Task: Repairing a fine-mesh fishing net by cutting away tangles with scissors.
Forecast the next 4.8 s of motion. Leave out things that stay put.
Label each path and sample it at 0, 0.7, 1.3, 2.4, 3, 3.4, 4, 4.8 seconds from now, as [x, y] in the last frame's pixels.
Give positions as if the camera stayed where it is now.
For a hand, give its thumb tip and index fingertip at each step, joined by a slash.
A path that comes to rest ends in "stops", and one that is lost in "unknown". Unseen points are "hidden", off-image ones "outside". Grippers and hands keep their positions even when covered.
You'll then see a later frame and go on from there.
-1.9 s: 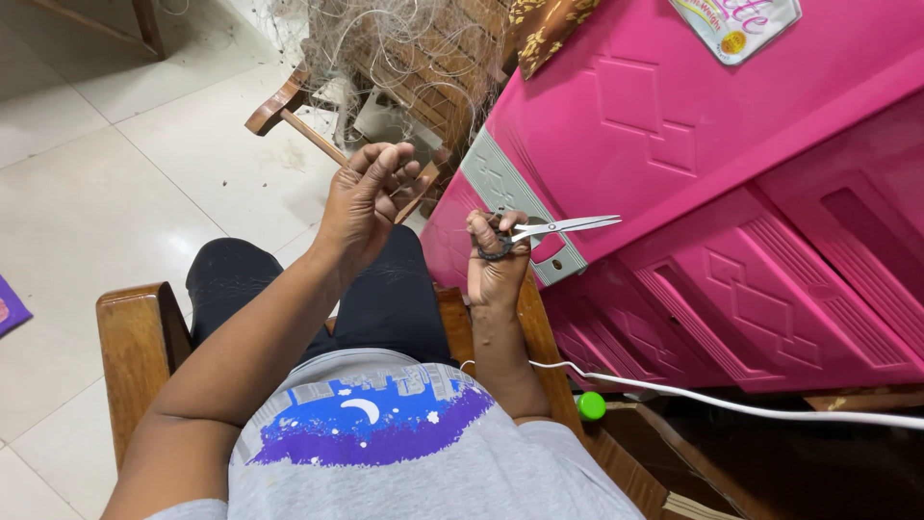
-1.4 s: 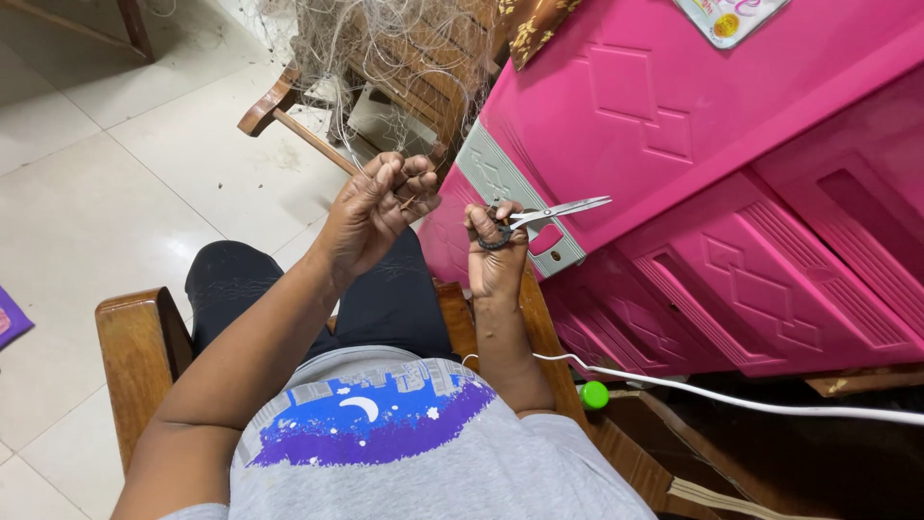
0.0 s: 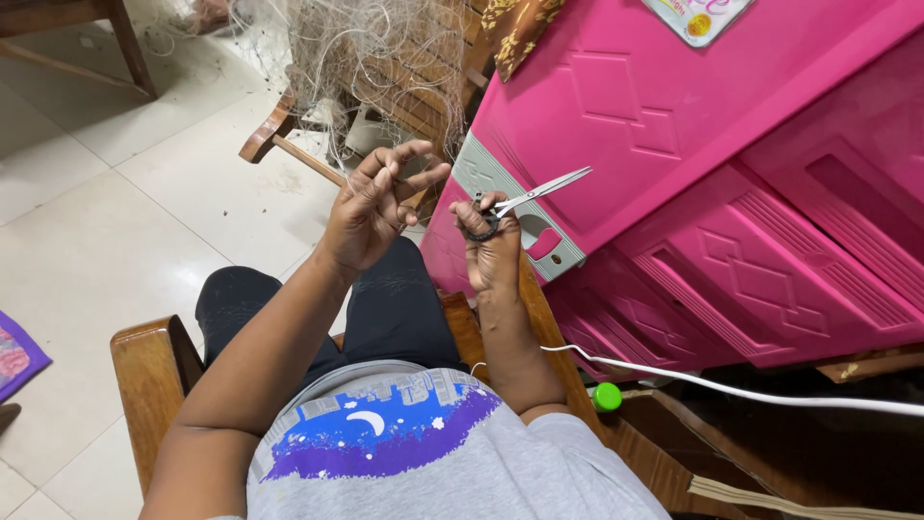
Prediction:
black-handled metal scissors: [520, 201] [429, 269] [417, 252] [414, 245] [418, 245] [417, 239] [439, 246] [484, 232]
tangled fine-mesh fishing net: [372, 61] [372, 68] [373, 66] [387, 68] [387, 67] [389, 63] [358, 39] [351, 47]
left hand: [389, 170]/[394, 174] [391, 169]/[398, 171] [409, 172]/[409, 175] [414, 172]/[413, 175] [403, 164]/[404, 166] [402, 163]/[403, 165] [424, 166]/[420, 171] [453, 186]/[454, 186]
right hand: [460, 202]/[484, 204] [429, 317]/[403, 325] [401, 282]/[389, 301] [389, 274]/[390, 293] [394, 275]/[393, 294] [395, 268]/[394, 292] [432, 277]/[429, 303] [472, 267]/[462, 290]

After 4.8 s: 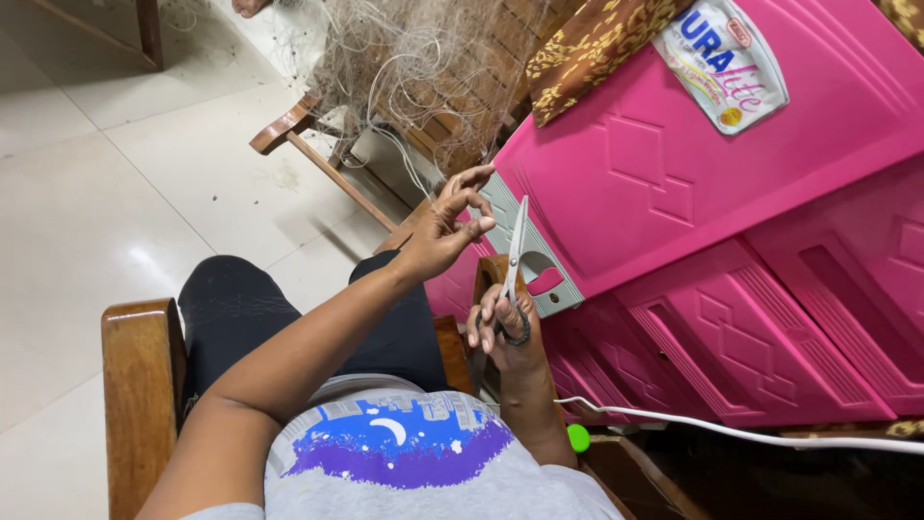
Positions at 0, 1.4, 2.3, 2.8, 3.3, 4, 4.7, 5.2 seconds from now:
black-handled metal scissors: [514, 267] [530, 272] [535, 267] [571, 271] [596, 275] [594, 275] [587, 274] [567, 274]
tangled fine-mesh fishing net: [426, 75] [407, 96] [431, 90] [431, 101] [439, 99] [440, 97] [444, 96] [447, 89]
left hand: [495, 219]/[493, 219] [514, 257]/[512, 251] [457, 215]/[461, 215] [427, 209]/[436, 202] [398, 201]/[399, 195] [385, 188]/[384, 182] [386, 200]/[374, 181] [356, 168]/[385, 163]
right hand: [499, 299]/[483, 319] [514, 299]/[497, 316] [480, 271]/[490, 273] [522, 249]/[538, 259] [551, 249]/[565, 263] [550, 250]/[565, 264] [542, 251]/[556, 264] [509, 259]/[529, 270]

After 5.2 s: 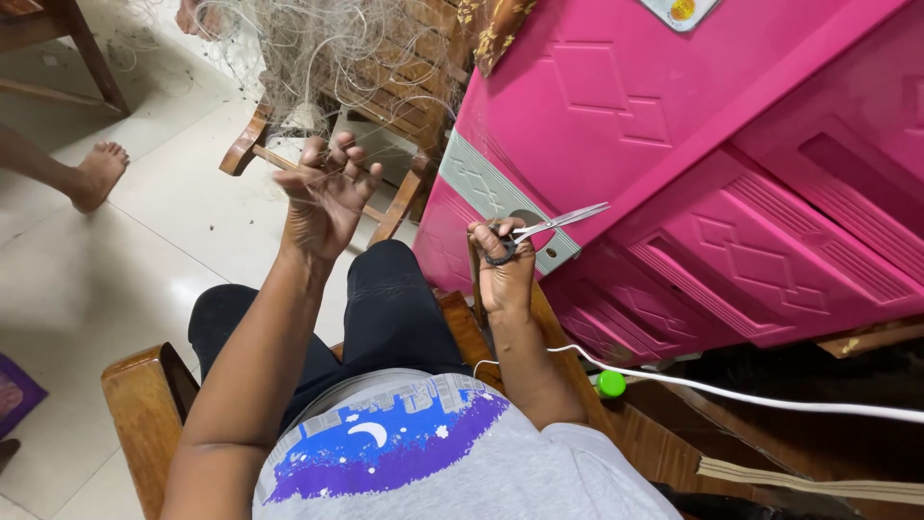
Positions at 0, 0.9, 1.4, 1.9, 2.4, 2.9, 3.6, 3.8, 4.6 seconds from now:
black-handled metal scissors: [543, 227] [507, 218] [492, 207] [442, 181] [451, 192] [463, 176] [452, 169] [461, 179] [468, 195]
tangled fine-mesh fishing net: [354, 61] [345, 63] [344, 64] [336, 67] [335, 70] [337, 63] [338, 67] stops
left hand: [278, 174]/[312, 160] [243, 191]/[358, 179] [221, 201]/[345, 172] [241, 213]/[358, 177] [229, 208]/[345, 163] [245, 208]/[361, 177] [240, 187]/[358, 159] [239, 191]/[351, 166] [239, 188]/[341, 166]
right hand: [479, 225]/[503, 231] [442, 224]/[466, 227] [422, 212]/[447, 219] [369, 171]/[406, 183] [377, 194]/[410, 205] [383, 178]/[416, 189] [366, 180]/[404, 180] [381, 182]/[416, 185] [384, 188]/[421, 196]

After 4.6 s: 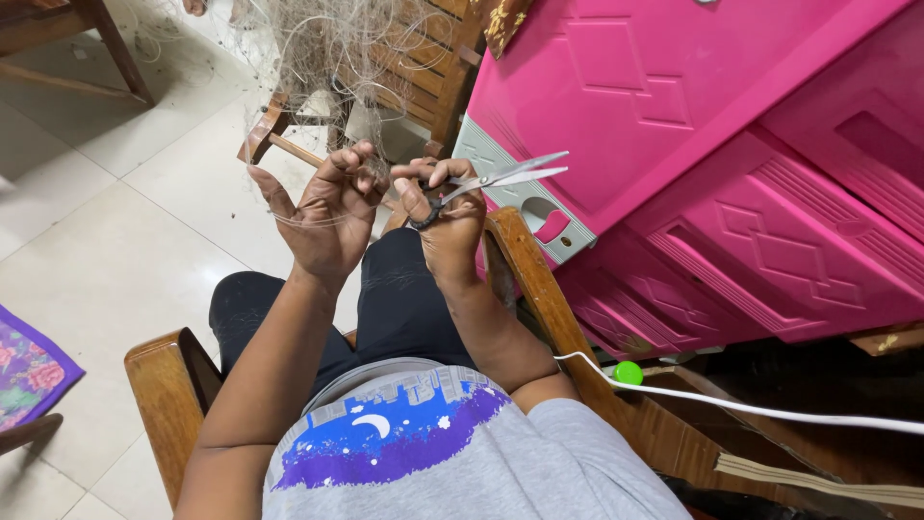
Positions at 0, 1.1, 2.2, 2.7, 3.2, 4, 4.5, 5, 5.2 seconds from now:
black-handled metal scissors: [481, 183] [472, 161] [490, 163] [485, 186] [459, 227] [467, 222] [444, 187] [442, 199] [455, 217]
left hand: [253, 178]/[353, 156] [250, 174]/[355, 157] [242, 182]/[353, 152] [247, 188]/[345, 166] [228, 195]/[331, 173] [236, 203]/[331, 174] [216, 200]/[324, 169] [225, 202]/[338, 174] [230, 206]/[346, 176]
right hand: [395, 178]/[433, 185] [384, 174]/[426, 169] [395, 164]/[442, 170] [395, 188]/[440, 191] [377, 214]/[420, 224] [380, 203]/[421, 215] [392, 176]/[422, 190] [381, 178]/[419, 198] [385, 190]/[425, 209]

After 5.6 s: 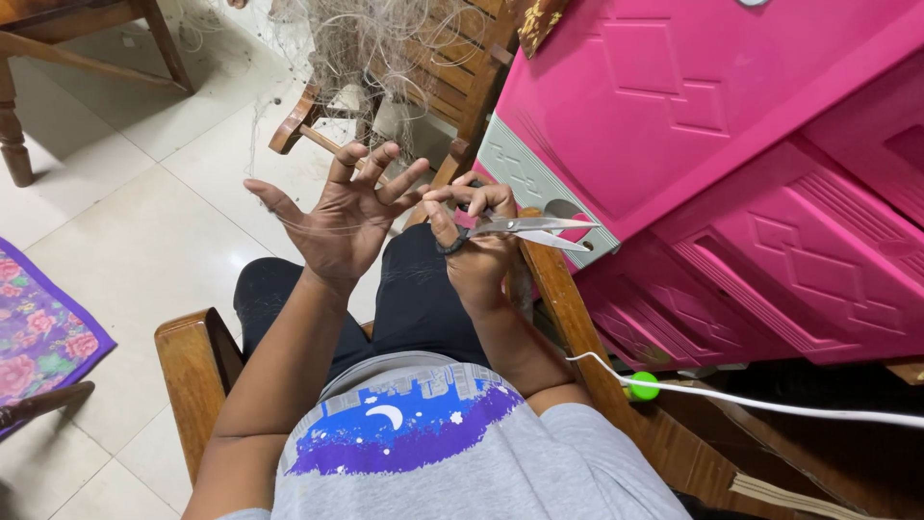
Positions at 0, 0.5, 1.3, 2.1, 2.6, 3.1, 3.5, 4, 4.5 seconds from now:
black-handled metal scissors: [500, 225] [468, 219] [462, 225] [435, 256] [435, 240] [417, 235] [415, 238] [416, 239] [423, 124]
tangled fine-mesh fishing net: [381, 51] [389, 52] [373, 45] [357, 43] [354, 38] [354, 34] [351, 31] [354, 35] [356, 27]
left hand: [251, 192]/[359, 153] [273, 199]/[390, 160] [200, 186]/[317, 142] [186, 174]/[270, 128] [203, 172]/[283, 129] [206, 172]/[290, 125] [205, 172]/[297, 136] [220, 180]/[314, 144] [266, 234]/[344, 155]
right hand: [420, 199]/[464, 218] [404, 182]/[449, 201] [401, 269]/[421, 250] [409, 310]/[407, 262] [415, 290]/[414, 246] [407, 294]/[401, 263] [406, 297]/[399, 268] [407, 297]/[401, 269] [385, 181]/[385, 151]

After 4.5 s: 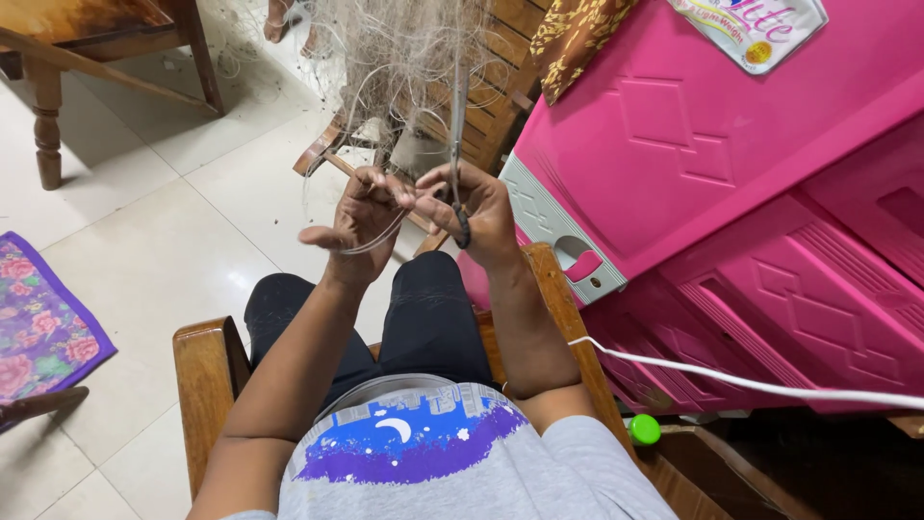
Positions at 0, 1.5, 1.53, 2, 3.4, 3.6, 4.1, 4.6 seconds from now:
black-handled metal scissors: [455, 156] [500, 189] [502, 189] [493, 197] [482, 172] [485, 175] [457, 179] [439, 192]
left hand: [303, 244]/[378, 179] [304, 214]/[303, 210] [302, 212]/[301, 207] [293, 200]/[296, 197] [302, 201]/[306, 199] [307, 199]/[315, 191] [306, 231]/[342, 201] [288, 231]/[268, 235]
right hand: [416, 204]/[417, 177] [459, 228]/[477, 180] [459, 230]/[477, 181] [452, 242]/[469, 186] [439, 219]/[452, 166] [443, 218]/[457, 167] [419, 228]/[427, 167] [403, 234]/[412, 167]

